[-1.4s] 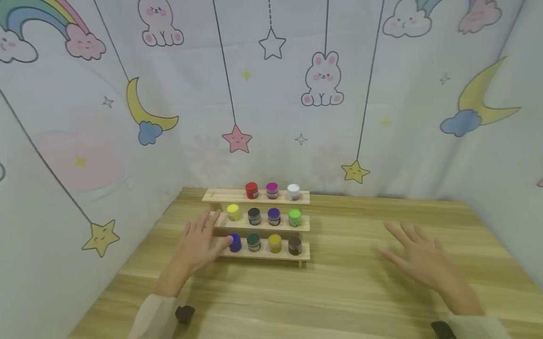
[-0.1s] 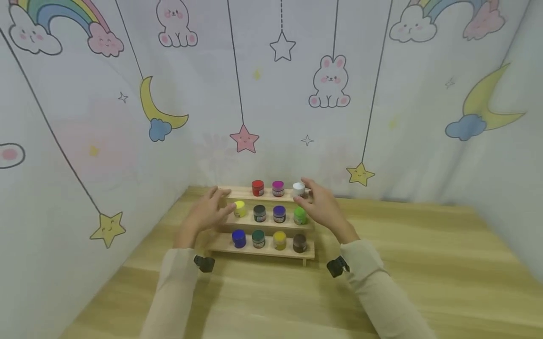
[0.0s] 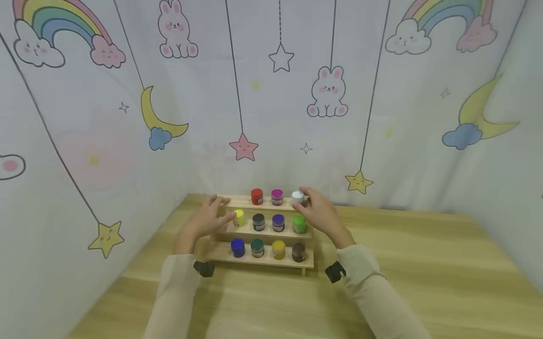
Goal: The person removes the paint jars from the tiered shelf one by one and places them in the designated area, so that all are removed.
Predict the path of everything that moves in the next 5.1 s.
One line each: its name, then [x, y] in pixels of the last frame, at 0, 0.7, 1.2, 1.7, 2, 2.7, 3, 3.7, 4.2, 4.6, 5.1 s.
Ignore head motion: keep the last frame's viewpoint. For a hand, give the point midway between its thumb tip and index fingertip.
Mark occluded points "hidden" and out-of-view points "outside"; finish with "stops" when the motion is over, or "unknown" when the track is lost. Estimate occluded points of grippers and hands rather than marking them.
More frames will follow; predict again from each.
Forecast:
white paint jar: [298, 199] [298, 199] [305, 200] [320, 200] [328, 206] [333, 225] [333, 232] [332, 234] stops
right hand: [291, 195] [292, 197] [298, 200] [314, 201] [321, 205] [325, 224] [326, 231] [324, 232] [322, 216] [312, 198] [286, 194]

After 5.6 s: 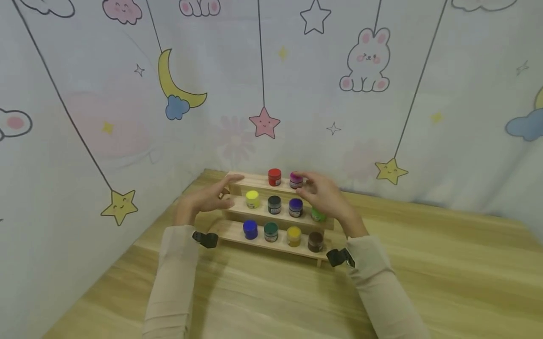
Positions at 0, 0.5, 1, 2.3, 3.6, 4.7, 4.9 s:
magenta paint jar: [296, 180] [302, 183] [305, 183] [334, 188] [367, 205] [372, 223] [374, 226]
right hand: [289, 183] [297, 184] [297, 183] [325, 188] [358, 205] [363, 223] [365, 224]

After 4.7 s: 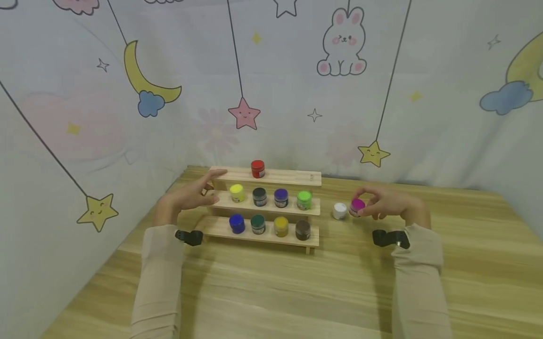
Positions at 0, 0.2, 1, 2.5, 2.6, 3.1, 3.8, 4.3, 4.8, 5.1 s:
right hand: [349, 207] [351, 209] [351, 210] [349, 208] [348, 208] [338, 199] [311, 177] [270, 166] [247, 172] [251, 172]

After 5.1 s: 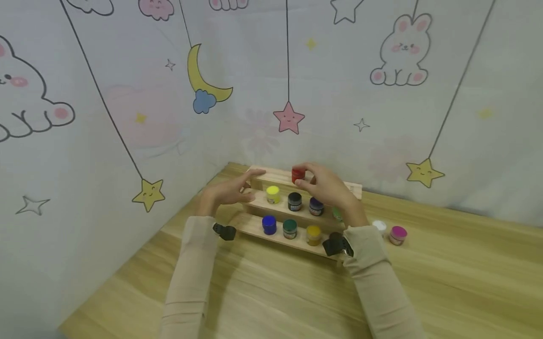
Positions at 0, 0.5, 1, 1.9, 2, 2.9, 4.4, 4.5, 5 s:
red paint jar: [298, 174] [301, 176] [305, 177] [334, 183] [337, 183] [361, 192] [404, 214] [406, 216] [415, 223]
right hand: [289, 176] [293, 178] [298, 178] [326, 181] [329, 181] [352, 190] [395, 213] [397, 213] [405, 221]

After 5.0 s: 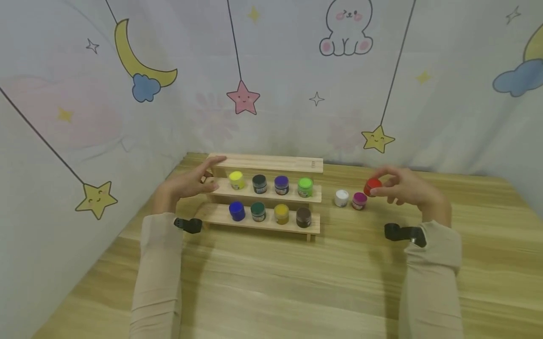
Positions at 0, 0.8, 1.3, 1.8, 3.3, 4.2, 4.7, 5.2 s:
red paint jar: [372, 187] [376, 198] [376, 201] [377, 203] [376, 207] stops
right hand: [364, 187] [367, 198] [367, 202] [368, 202] [318, 173] [299, 185] [302, 186] [307, 188]

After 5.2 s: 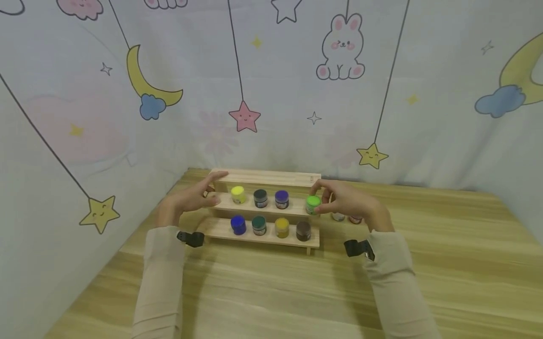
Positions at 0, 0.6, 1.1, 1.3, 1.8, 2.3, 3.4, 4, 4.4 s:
light green paint jar: [313, 204] [333, 208] [338, 218] [335, 236] [335, 236] [337, 233] stops
right hand: [307, 202] [326, 207] [334, 215] [334, 214] [324, 234] [327, 231] [332, 223] [330, 212] [316, 201]

